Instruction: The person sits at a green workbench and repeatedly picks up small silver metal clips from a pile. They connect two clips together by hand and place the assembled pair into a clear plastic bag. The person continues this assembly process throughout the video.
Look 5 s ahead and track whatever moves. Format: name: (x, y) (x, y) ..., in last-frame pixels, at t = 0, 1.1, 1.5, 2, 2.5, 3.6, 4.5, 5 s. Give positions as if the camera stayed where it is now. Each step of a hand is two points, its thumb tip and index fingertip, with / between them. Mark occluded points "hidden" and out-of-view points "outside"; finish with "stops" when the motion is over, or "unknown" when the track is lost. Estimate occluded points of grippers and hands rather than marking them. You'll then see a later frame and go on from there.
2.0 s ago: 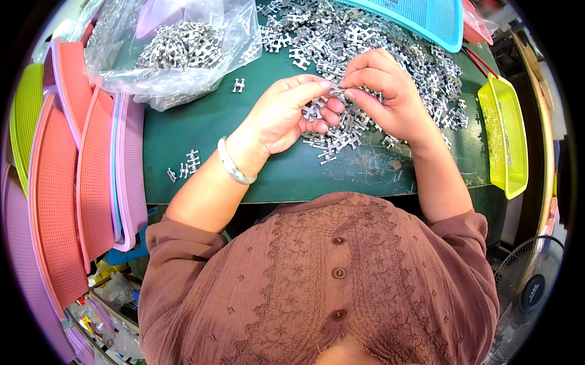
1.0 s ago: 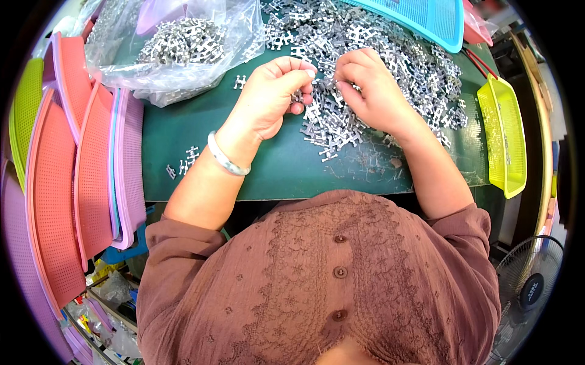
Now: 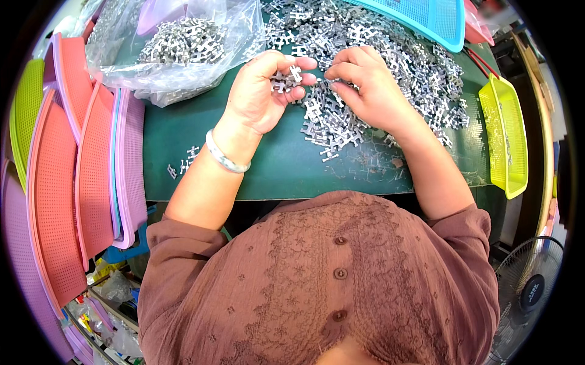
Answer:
handful of silver metal clips: (286, 79) (304, 100) (297, 91) (291, 81) (308, 102) (290, 78) (297, 92) (303, 98)
silver metal clip: hidden (331, 74) (316, 68) hidden hidden hidden hidden hidden
left hand: (288, 57)/(291, 62) (318, 73)/(325, 84) (305, 65)/(310, 69) (290, 54)/(304, 57) (318, 75)/(328, 83) (287, 62)/(297, 57) (306, 65)/(313, 70) (317, 75)/(319, 75)
right hand: (336, 85)/(334, 77) (341, 72)/(336, 67) (343, 75)/(336, 68) (337, 93)/(327, 78) (336, 82)/(342, 64) (342, 80)/(335, 73) stops

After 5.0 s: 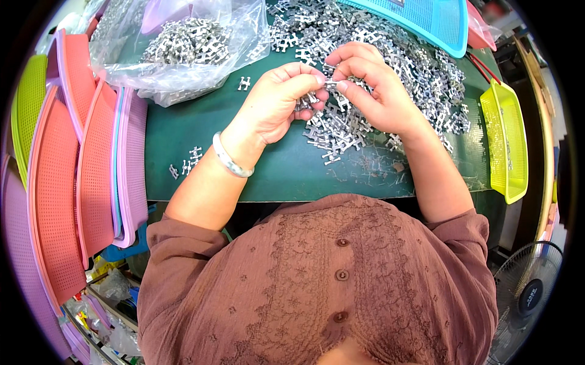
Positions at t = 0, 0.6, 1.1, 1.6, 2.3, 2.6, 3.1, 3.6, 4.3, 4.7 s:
handful of silver metal clips: (306, 100) (293, 82) (284, 77) (304, 96) (300, 97) (300, 94) hidden hidden hidden hidden
small bunch of silver metal clips: hidden hidden hidden hidden hidden hidden hidden (325, 68) (325, 76) (315, 76)
silver metal clip: (330, 82) (307, 64) hidden hidden hidden hidden hidden hidden hidden hidden
left hand: (320, 78)/(322, 78) (296, 68)/(306, 56) (283, 53)/(293, 55) (311, 68)/(323, 79) (314, 75)/(316, 70) (311, 71)/(316, 66) (186, 1)/outside (309, 61)/(318, 78) (314, 77)/(315, 77) (302, 74)/(306, 77)
right hand: (344, 85)/(342, 79) (336, 88)/(331, 78) (326, 92)/(326, 78) (325, 75)/(334, 60) (356, 67)/(340, 58) (362, 59)/(348, 52) (339, 77)/(336, 70) (338, 66)/(336, 60) (341, 75)/(334, 66) (350, 73)/(341, 69)

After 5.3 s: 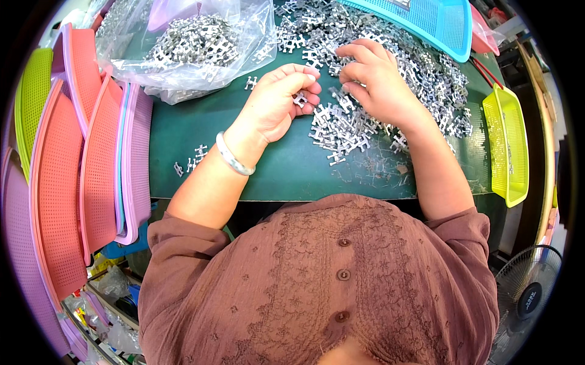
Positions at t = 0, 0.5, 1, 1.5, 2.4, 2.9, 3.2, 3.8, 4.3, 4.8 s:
small bunch of silver metal clips: (300, 99) (308, 108) (308, 104) (297, 94) (305, 105) (302, 103) (299, 102) (297, 101) (298, 102) (284, 79)
silver metal clip: hidden (334, 78) (332, 80) (313, 76) hidden hidden hidden hidden hidden hidden
left hand: (309, 77)/(317, 76) (323, 76)/(336, 93) (322, 80)/(331, 77) (307, 75)/(315, 71) (320, 76)/(329, 94) (319, 82)/(319, 83) (316, 80)/(315, 81) (313, 79)/(310, 81) (312, 79)/(311, 81) (277, 64)/(283, 61)
right hand: (351, 84)/(347, 78) (343, 73)/(338, 73) (344, 77)/(337, 74) (347, 79)/(338, 73) (343, 72)/(336, 71) (347, 81)/(335, 73) (346, 77)/(337, 69) (334, 90)/(320, 86) (332, 92)/(323, 83) (322, 84)/(319, 72)

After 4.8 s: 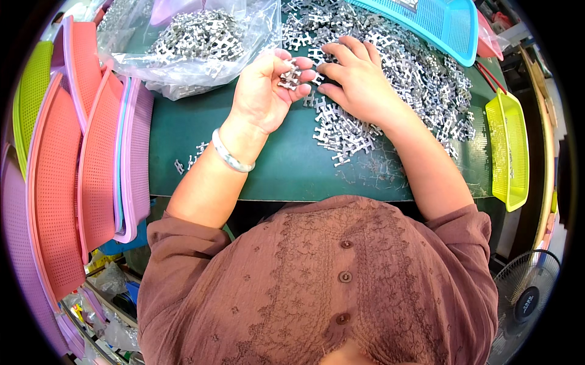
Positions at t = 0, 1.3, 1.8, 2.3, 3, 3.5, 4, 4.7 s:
small bunch of silver metal clips: (290, 78) hidden hidden (304, 99) (303, 100) (301, 97) hidden hidden
left hand: (283, 61)/(289, 59) (318, 77)/(323, 75) (321, 78)/(326, 82) (320, 69)/(325, 87) (320, 66)/(321, 90) (316, 70)/(319, 83) (320, 77)/(321, 73) (317, 76)/(320, 75)
right hand: (327, 83)/(324, 71) (341, 80)/(340, 72) (342, 78)/(342, 72) (345, 73)/(342, 77) (346, 72)/(339, 81) (345, 78)/(342, 76) (347, 79)/(344, 63) (347, 79)/(345, 62)

